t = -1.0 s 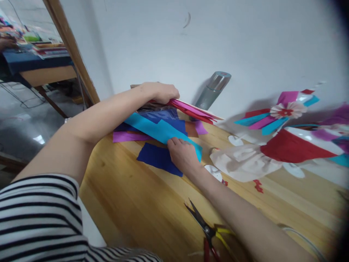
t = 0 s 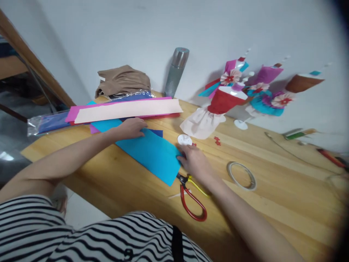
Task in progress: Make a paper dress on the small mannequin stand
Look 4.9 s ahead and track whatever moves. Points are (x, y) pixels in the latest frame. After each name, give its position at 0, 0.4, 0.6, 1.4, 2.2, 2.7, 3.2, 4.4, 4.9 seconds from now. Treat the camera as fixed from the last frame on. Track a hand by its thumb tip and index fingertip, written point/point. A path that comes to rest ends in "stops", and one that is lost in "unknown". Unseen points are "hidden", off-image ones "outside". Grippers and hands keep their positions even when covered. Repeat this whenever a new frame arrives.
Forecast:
red and yellow handled scissors: (189, 192) (189, 192) (189, 192) (197, 195) (218, 191) (212, 188) (208, 183) (204, 178) (206, 181)
left hand: (142, 134)/(144, 131) (157, 142)/(166, 130) (171, 152)/(174, 145) unknown
right hand: (180, 156)/(177, 149) (182, 155)/(183, 157) (186, 158)/(186, 157) (204, 198)/(192, 179) (205, 198)/(203, 182) (202, 195)/(195, 175) (195, 189)/(194, 178) (191, 183)/(194, 179) (193, 188)/(189, 173)

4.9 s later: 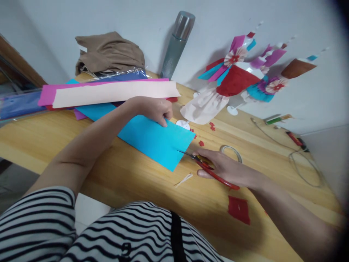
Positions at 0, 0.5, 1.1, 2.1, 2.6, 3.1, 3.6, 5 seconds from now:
red and yellow handled scissors: (206, 164) (206, 160) (207, 160) (212, 158) (213, 158) (212, 158) (204, 154) (200, 150)
right hand: (194, 172)/(188, 158) (192, 168)/(197, 164) (195, 168)/(199, 166) (201, 164)/(194, 163) (201, 164)/(196, 163) (199, 164)/(198, 164) (192, 160)/(186, 158) (191, 157)/(197, 158)

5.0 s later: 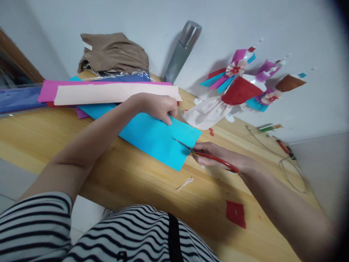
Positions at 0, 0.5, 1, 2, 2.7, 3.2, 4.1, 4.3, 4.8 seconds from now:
red and yellow handled scissors: (204, 155) (204, 155) (205, 155) (201, 152) (195, 150) (195, 150) (194, 151) (193, 150) (187, 146)
right hand: (197, 161)/(201, 162) (196, 161)/(199, 162) (196, 162)/(190, 161) (193, 158)/(201, 161) (186, 156)/(183, 157) (185, 156)/(190, 158) (184, 157)/(194, 158) (184, 156)/(192, 158) (177, 153)/(181, 154)

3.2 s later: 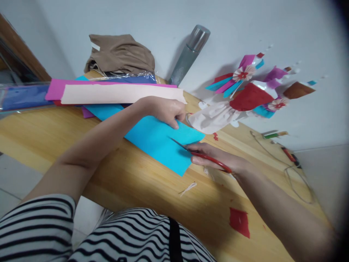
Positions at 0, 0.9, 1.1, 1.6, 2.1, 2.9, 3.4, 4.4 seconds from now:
red and yellow handled scissors: (201, 154) (200, 155) (199, 155) (193, 150) (191, 150) (188, 148) (188, 147) (182, 142)
left hand: (174, 128)/(170, 128) (174, 128)/(169, 128) (174, 128)/(170, 128) (173, 128)/(171, 128) (173, 127)/(171, 128) (171, 127)/(169, 126) (162, 124)/(161, 122) (163, 125)/(162, 122)
right hand: (191, 161)/(195, 162) (190, 161)/(199, 163) (190, 161)/(197, 163) (182, 157)/(186, 158) (181, 157)/(178, 157) (179, 155)/(188, 156) (179, 154)/(188, 154) (172, 148)/(183, 147)

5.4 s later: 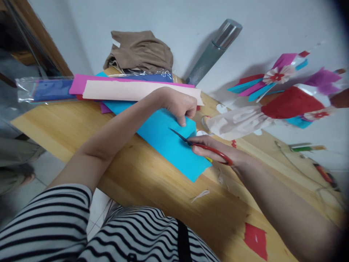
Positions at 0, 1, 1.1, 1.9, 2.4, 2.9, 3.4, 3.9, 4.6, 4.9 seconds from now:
red and yellow handled scissors: (201, 146) (195, 141) (194, 141) (191, 139) (190, 141) (188, 136) (182, 135) (182, 135) (180, 134) (179, 135)
long turquoise paper sheet: (158, 132) (158, 132) (158, 133) (157, 133) (157, 133) (157, 133) (156, 134) (155, 134) (154, 134) (151, 136)
left hand: (180, 125)/(179, 122) (179, 123)/(178, 120) (179, 123)/(179, 121) (180, 124)/(180, 119) (179, 122)/(179, 118) (180, 121)/(179, 118) (180, 122)/(179, 116) (179, 122)/(179, 116) (180, 121)/(180, 114) (180, 120)/(180, 113)

